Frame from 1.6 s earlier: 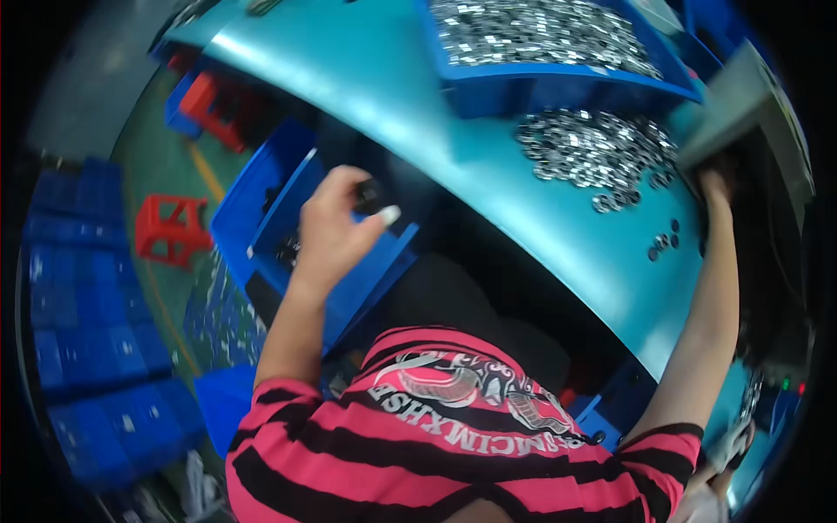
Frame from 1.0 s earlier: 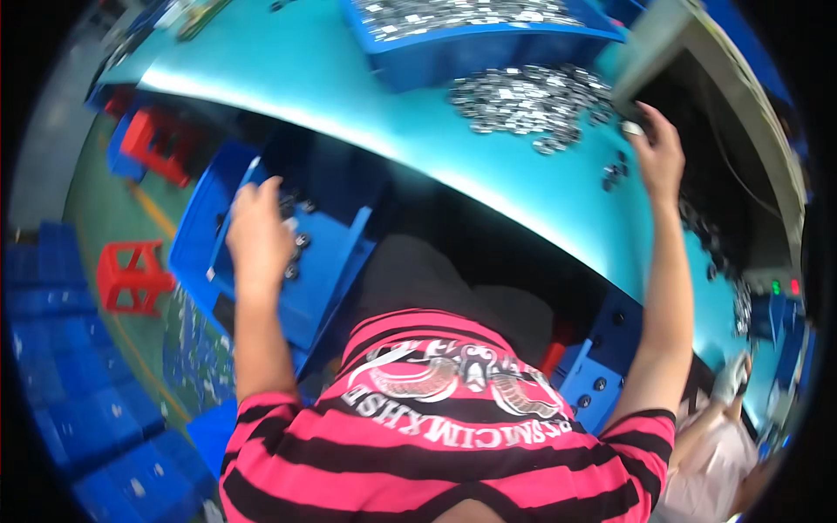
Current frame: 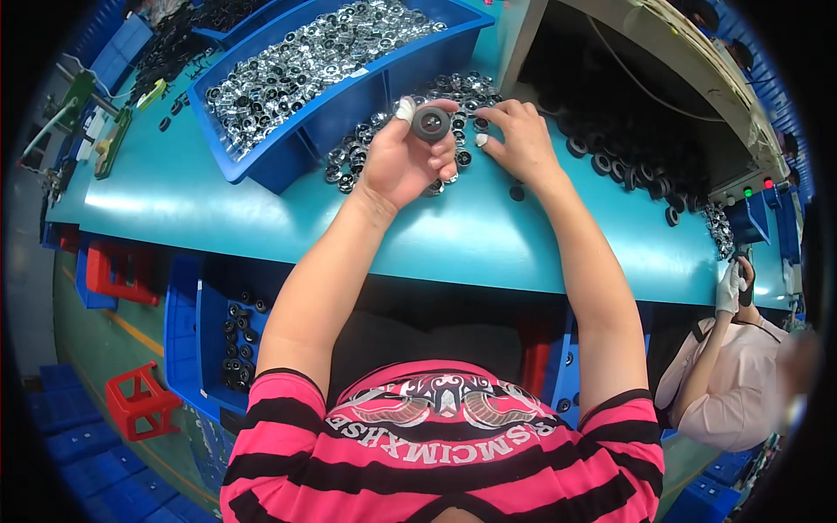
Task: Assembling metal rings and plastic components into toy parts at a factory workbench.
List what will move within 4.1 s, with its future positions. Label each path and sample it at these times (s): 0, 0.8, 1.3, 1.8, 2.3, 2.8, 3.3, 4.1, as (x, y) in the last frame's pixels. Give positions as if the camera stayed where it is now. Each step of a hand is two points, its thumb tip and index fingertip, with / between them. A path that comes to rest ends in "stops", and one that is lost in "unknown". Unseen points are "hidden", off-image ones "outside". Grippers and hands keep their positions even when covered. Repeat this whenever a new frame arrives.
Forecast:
black rubber toy tire: (430, 123) (437, 130) (438, 127) (448, 130) (452, 130) (452, 130) (443, 132) (444, 130)
chrome wheel hub: (481, 124) (485, 125) (477, 130) (467, 135) (468, 134) (464, 135) (455, 139) (446, 134)
left hand: (405, 101)/(457, 108) (408, 105)/(457, 113) (410, 105)/(453, 110) (450, 130)/(454, 113) (466, 143)/(454, 117) (446, 127)/(462, 116) (454, 135)/(459, 123) (446, 129)/(455, 120)
right hand: (484, 140)/(484, 117) (482, 137)/(479, 112) (481, 143)/(470, 115) (467, 154)/(470, 125) (468, 151)/(467, 124) (470, 149)/(471, 125) (463, 153)/(459, 125) (458, 151)/(449, 128)

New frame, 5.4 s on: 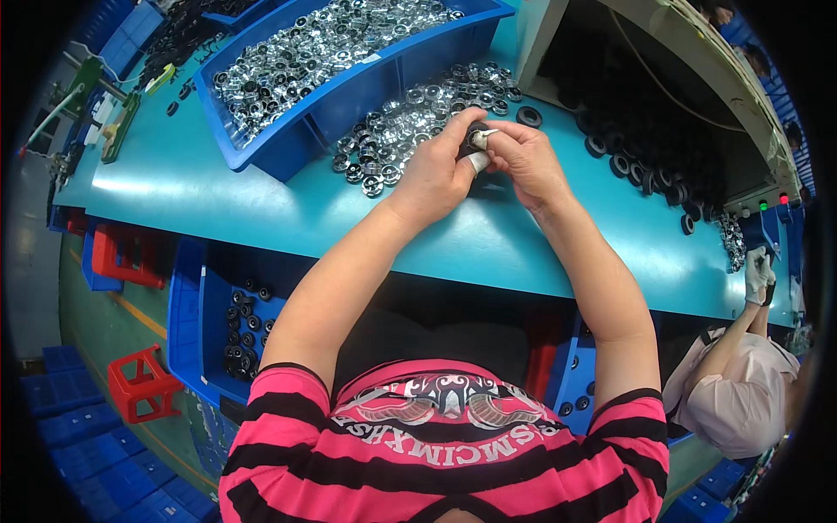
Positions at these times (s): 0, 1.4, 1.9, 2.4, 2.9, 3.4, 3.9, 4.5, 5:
black rubber toy tire: (476, 137) (469, 127) (466, 126) (473, 140) (463, 140) (467, 142) (423, 143) hidden hidden
chrome wheel hub: (479, 137) (471, 127) (466, 126) (473, 140) (463, 140) (468, 142) (423, 143) hidden hidden
black rubber toy tire: hidden hidden hidden hidden hidden hidden hidden (565, 104) (489, 116)
left hand: (477, 160)/(482, 117) (474, 150)/(471, 107) (473, 152)/(468, 111) (483, 163)/(478, 120) (478, 162)/(468, 126) (479, 164)/(469, 127) (439, 167)/(420, 129) (258, 273)/(245, 249) (471, 119)/(479, 97)
right hand: (480, 138)/(469, 130) (491, 122)/(475, 112) (518, 113)/(506, 97) (488, 137)/(469, 114) (484, 138)/(470, 119) (487, 142)/(475, 114) (552, 101)/(543, 89) (554, 114)/(562, 92) (492, 141)/(500, 81)

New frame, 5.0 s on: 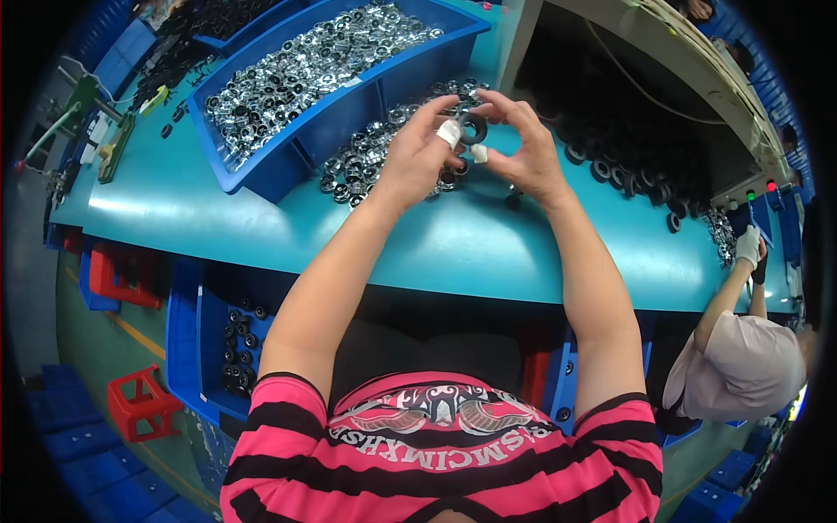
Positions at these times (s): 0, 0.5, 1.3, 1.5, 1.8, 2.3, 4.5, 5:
black rubber toy tire: (471, 128) (436, 131) (429, 126) (430, 128) (438, 133) (422, 127) (425, 132) (443, 142)
chrome wheel hub: (515, 188) (515, 188) (492, 178) (484, 150) (474, 145) (476, 136) (468, 132) (453, 143)
left hand: (454, 132)/(461, 110) (455, 152)/(442, 105) (452, 144)/(433, 110) (451, 147)/(435, 111) (457, 154)/(445, 118) (395, 108)/(440, 111) (396, 116)/(437, 118) (431, 129)/(451, 128)
right hand: (475, 152)/(479, 94) (529, 172)/(531, 145) (499, 189)/(491, 168) (487, 170)/(479, 146) (475, 162)/(466, 135) (480, 157)/(468, 126) (485, 131)/(469, 119) (463, 158)/(461, 132)

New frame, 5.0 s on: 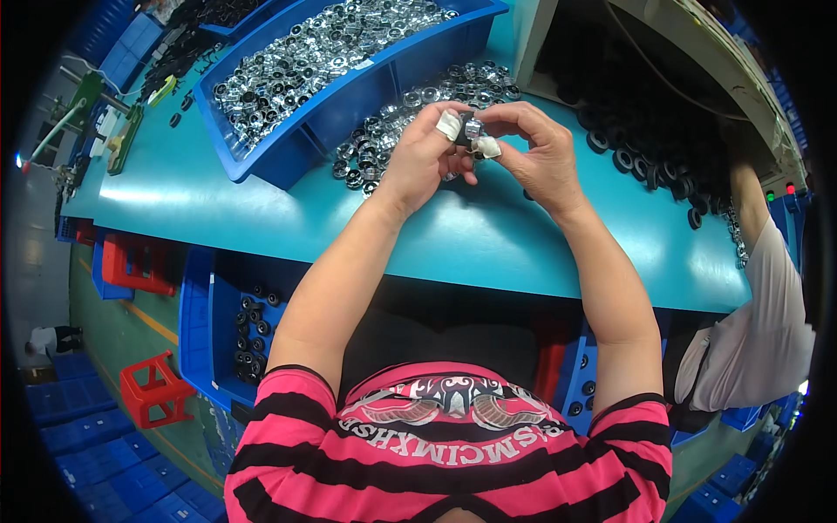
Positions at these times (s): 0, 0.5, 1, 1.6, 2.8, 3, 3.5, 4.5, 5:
black rubber toy tire: (463, 128) (459, 123) (458, 127) (460, 129) (477, 137) (474, 133) (256, 300) hidden hidden
chrome wheel hub: (473, 129) (468, 131) (461, 131) (467, 132) (478, 137) (476, 133) (256, 300) hidden hidden
left hand: (450, 115)/(471, 114) (467, 122)/(474, 116) (464, 123)/(473, 120) (464, 124)/(474, 110) (489, 161)/(484, 115) (494, 160)/(490, 115) (281, 305)/(253, 285) (442, 111)/(470, 98) (420, 108)/(456, 92)
right hand: (484, 145)/(482, 118) (480, 144)/(478, 116) (475, 149)/(469, 128) (484, 143)/(470, 125) (481, 139)/(475, 130) (496, 120)/(481, 121) (594, 85)/(596, 76) (501, 128)/(501, 108) (483, 165)/(474, 142)

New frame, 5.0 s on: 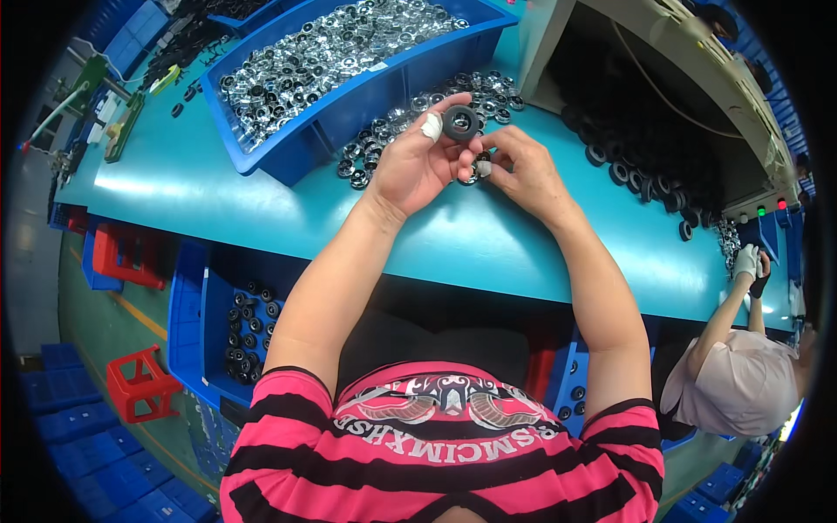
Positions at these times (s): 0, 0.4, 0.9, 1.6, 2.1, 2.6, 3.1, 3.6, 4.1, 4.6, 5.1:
black rubber toy tire: (459, 123) (463, 127) (470, 138) (465, 137) (464, 143) (462, 142) (481, 147) (477, 143) (479, 146) (478, 139) (472, 137)
chrome wheel hub: (483, 161) (511, 128) (482, 139) (472, 141) (466, 147) (464, 145) (484, 147) (478, 146) (480, 148) (479, 142) (474, 137)
left hand: (430, 113)/(465, 99) (439, 117)/(470, 106) (463, 136)/(480, 120) (471, 144)/(477, 127) (464, 148)/(474, 135) (468, 140)/(479, 131) (477, 161)/(482, 117) (471, 149)/(473, 133) (470, 150)/(476, 137) (477, 146)/(480, 133) (479, 153)/(478, 125)
right hand: (485, 171)/(478, 147) (505, 137)/(508, 117) (487, 153)/(492, 124) (485, 157)/(485, 121) (473, 170)/(469, 144) (476, 165)/(473, 146) (493, 150)/(478, 128) (485, 159)/(479, 141) (488, 158)/(476, 144) (494, 149)/(482, 129) (495, 145)/(483, 124)

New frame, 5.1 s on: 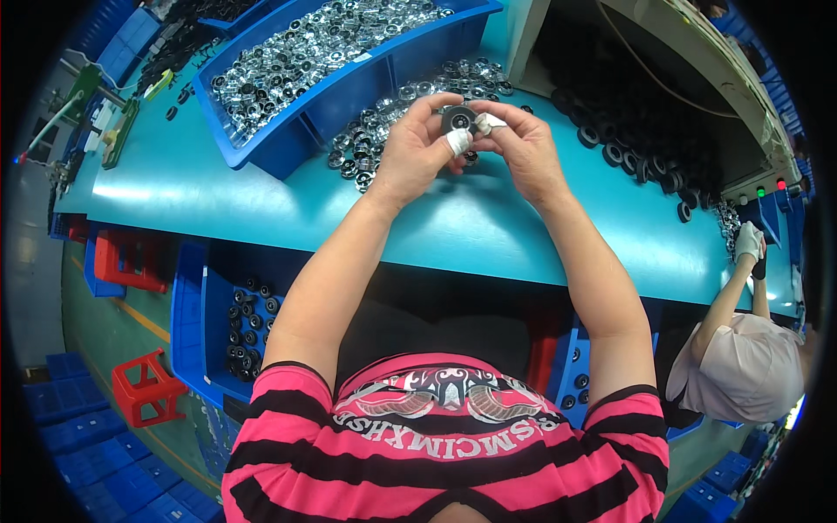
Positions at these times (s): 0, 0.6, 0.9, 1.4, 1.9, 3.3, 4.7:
black rubber toy tire: (459, 122) (459, 135) (458, 136) (305, 233) hidden hidden hidden
chrome wheel hub: (460, 122) (455, 136) (460, 136) (305, 233) hidden hidden hidden
chrome wheel hub: (526, 111) (526, 111) (526, 111) (526, 111) (526, 111) (525, 116) (501, 113)
left hand: (466, 136)/(464, 109) (473, 156)/(462, 121) (467, 152)/(460, 123) (326, 240)/(306, 209) (279, 280)/(275, 257) (449, 93)/(481, 89) (432, 87)/(476, 97)
right hand: (482, 128)/(469, 108) (479, 134)/(462, 122) (473, 145)/(461, 134) (518, 106)/(512, 98) (543, 49)/(544, 43) (519, 124)/(519, 109) (503, 128)/(498, 100)

